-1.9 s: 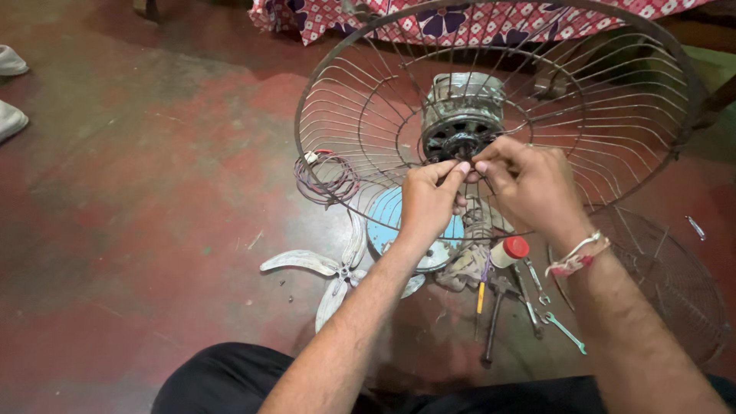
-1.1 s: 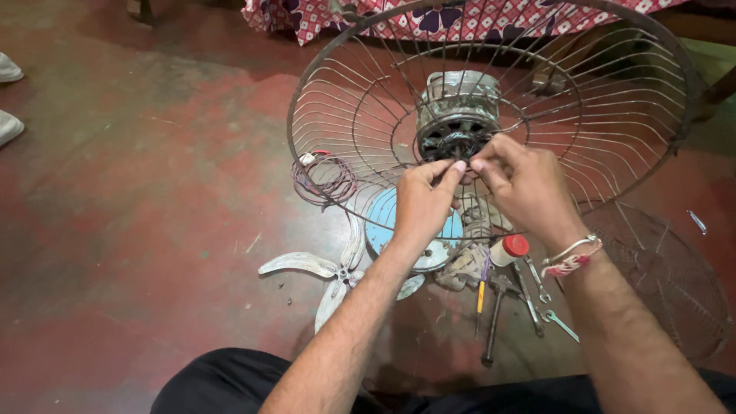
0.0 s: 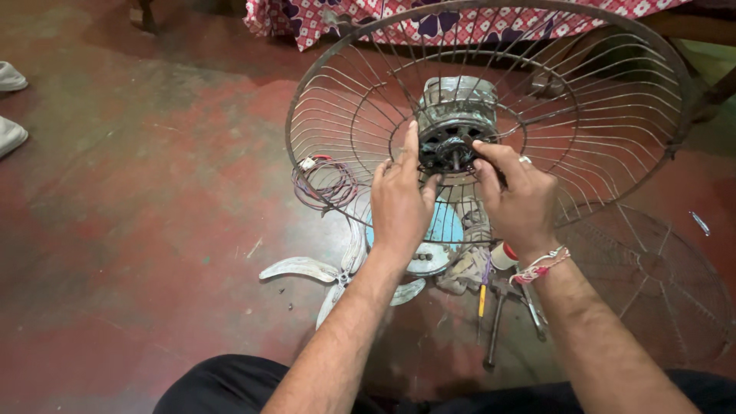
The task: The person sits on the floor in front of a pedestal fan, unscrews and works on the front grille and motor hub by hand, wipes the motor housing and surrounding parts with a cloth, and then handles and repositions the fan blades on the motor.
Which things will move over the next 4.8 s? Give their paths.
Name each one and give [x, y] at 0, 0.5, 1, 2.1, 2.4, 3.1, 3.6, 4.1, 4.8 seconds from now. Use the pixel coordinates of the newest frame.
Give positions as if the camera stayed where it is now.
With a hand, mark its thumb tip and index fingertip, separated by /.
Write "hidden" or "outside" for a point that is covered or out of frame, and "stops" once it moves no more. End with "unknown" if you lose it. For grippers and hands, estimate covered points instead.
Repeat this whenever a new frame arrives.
thin flat metal scraper strip: [497, 171] [499, 172] [465, 166] [477, 188] [473, 170] [473, 169] [464, 164] [459, 171] [448, 179]
left hand: [436, 179]/[409, 121] [433, 180]/[415, 122] [428, 177]/[417, 120] [429, 180]/[424, 122] [427, 182]/[420, 125] [426, 183]/[416, 126] [423, 184]/[416, 126] [422, 194]/[410, 125] [421, 209]/[411, 137]
right hand: [480, 159]/[479, 143] [479, 157]/[475, 141] [459, 147]/[465, 137] [476, 153]/[477, 145] [469, 161]/[473, 146] [470, 164]/[467, 148] [467, 158]/[463, 147] [454, 167]/[461, 143] [441, 177]/[444, 148]

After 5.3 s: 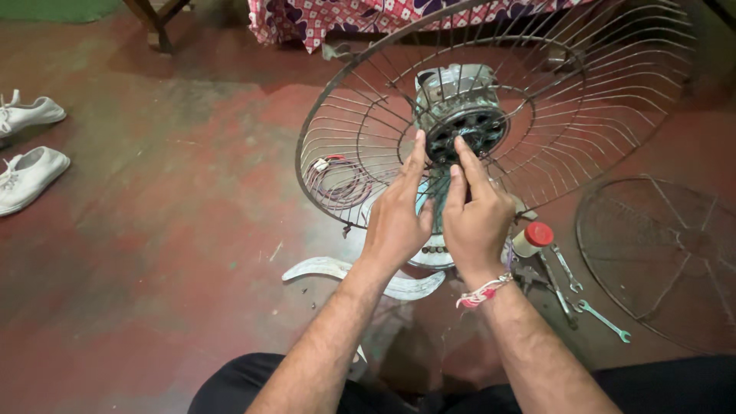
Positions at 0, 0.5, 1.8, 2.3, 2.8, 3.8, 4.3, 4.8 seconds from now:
thin flat metal scraper strip: [465, 175] [466, 175] [443, 187] hidden hidden [467, 183] [454, 167] [455, 168]
left hand: [428, 204]/[416, 131] [425, 208]/[415, 135] [426, 207]/[413, 140] [429, 208]/[415, 140] [430, 209]/[418, 141] stops
right hand: [456, 164]/[458, 132] [457, 167]/[458, 137] [441, 186]/[432, 159] [456, 162]/[442, 135] [455, 174]/[442, 149] [460, 171]/[457, 145] [454, 164]/[454, 151] [451, 161]/[451, 151]

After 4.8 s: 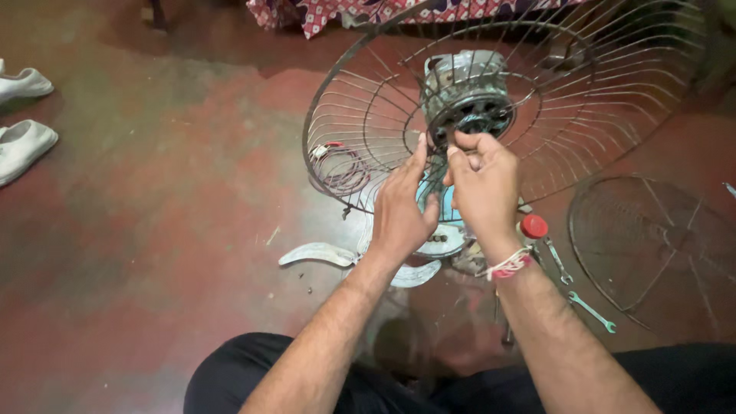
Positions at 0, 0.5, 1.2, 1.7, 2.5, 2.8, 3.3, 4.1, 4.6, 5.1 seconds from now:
thin flat metal scraper strip: [454, 159] [453, 164] [437, 179] [453, 196] [455, 173] [449, 178] [452, 164] [468, 160] [512, 144] [489, 143]
left hand: [430, 198]/[420, 135] [427, 194]/[421, 131] [415, 161]/[428, 150] [430, 160]/[439, 156] [426, 192]/[419, 134] [428, 200]/[422, 139] [431, 202]/[422, 140] [430, 207]/[417, 142] [446, 192]/[420, 125] [444, 197]/[419, 125]
right hand: [451, 151]/[451, 142] [444, 164]/[448, 160] [452, 200]/[450, 202] [443, 189]/[452, 173] [450, 148]/[456, 141] [448, 142]/[453, 141] [450, 141]/[455, 137] [463, 159]/[470, 142] [498, 130]/[494, 117] [489, 138]/[483, 128]

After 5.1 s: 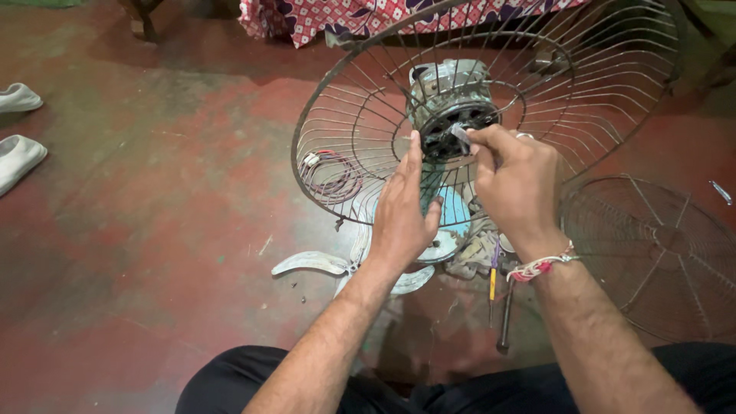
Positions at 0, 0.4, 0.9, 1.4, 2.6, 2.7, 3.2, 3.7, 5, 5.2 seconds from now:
fan motor head with rear wire grille: [453, 113] [453, 112] [450, 112] [433, 110] [425, 106] [424, 106] [415, 107] stops
thin flat metal scraper strip: [478, 148] [480, 147] [498, 161] [478, 150] [461, 153] [462, 151] [459, 146] [460, 151] [462, 148] [462, 145]
left hand: [436, 203]/[408, 132] [436, 203]/[408, 132] [420, 204]/[404, 133] [411, 154]/[411, 115] [393, 68]/[401, 15] [384, 85]/[396, 23] [410, 127]/[416, 100] [391, 137]/[422, 94] [370, 154]/[418, 88] [368, 153]/[419, 87]
right hand: [478, 143]/[472, 134] [481, 144]/[478, 136] [492, 161]/[493, 148] [472, 148]/[471, 134] [456, 153]/[453, 140] [456, 152]/[452, 140] [453, 140]/[447, 127] [460, 151]/[466, 157] [467, 146]/[461, 138] [468, 149]/[452, 136]

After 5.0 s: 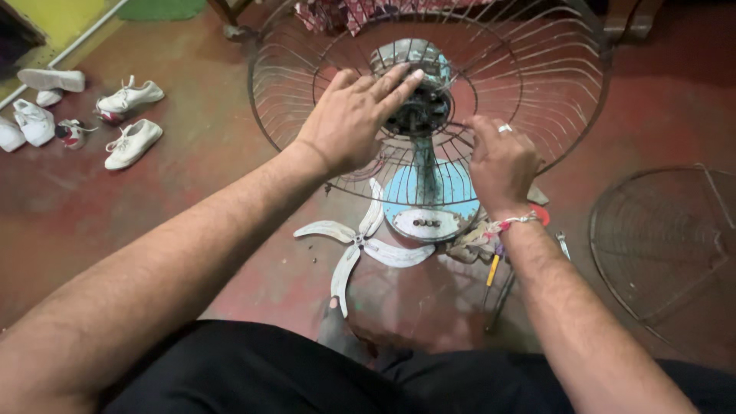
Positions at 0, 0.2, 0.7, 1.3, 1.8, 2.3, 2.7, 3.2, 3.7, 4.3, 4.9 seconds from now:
thin flat metal scraper strip: [471, 130] [471, 127] [470, 104] [469, 127] [459, 130] [458, 131] [456, 126] [451, 127] [456, 131] [440, 134] [450, 125]
left hand: [376, 133]/[417, 69] [374, 132]/[417, 68] [382, 114]/[425, 64] [379, 121]/[421, 67] stops
right hand: [477, 128]/[469, 120] [478, 131]/[460, 117] [466, 105]/[466, 98] [458, 123]/[461, 115] [449, 127]/[447, 112] [451, 124]/[443, 110] [444, 126]/[442, 106] [439, 121]/[435, 106] [446, 124]/[436, 114] [436, 133]/[428, 123] [444, 128]/[437, 114]

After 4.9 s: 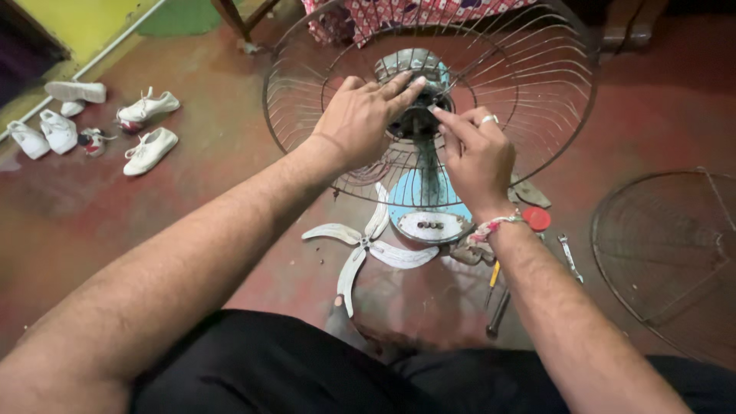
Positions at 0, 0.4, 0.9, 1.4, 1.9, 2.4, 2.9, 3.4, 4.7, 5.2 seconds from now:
fan motor head with rear wire grille: [415, 98] [415, 99] [418, 99] [415, 99] [413, 98] [414, 99] [418, 97] [423, 98] [447, 97] [447, 96]
thin flat metal scraper strip: [451, 130] [451, 124] [462, 113] [440, 109] [430, 106] [415, 113] [472, 103] [483, 103] [524, 99] [509, 100]
left hand: [381, 128]/[420, 76] [377, 137]/[415, 79] [380, 136]/[402, 92] [383, 142]/[396, 119] [379, 144]/[394, 121] [380, 139]/[393, 117] [393, 135]/[400, 110] [409, 144]/[414, 115] [416, 138]/[398, 102] [423, 137]/[396, 87]
right hand: [445, 133]/[438, 120] [444, 128]/[440, 110] [454, 110]/[451, 94] [440, 106]/[441, 104] [425, 105]/[427, 102] [412, 113]/[413, 105] [443, 91]/[435, 82] [445, 91]/[446, 84] [482, 87]/[485, 84] [468, 86]/[467, 81]

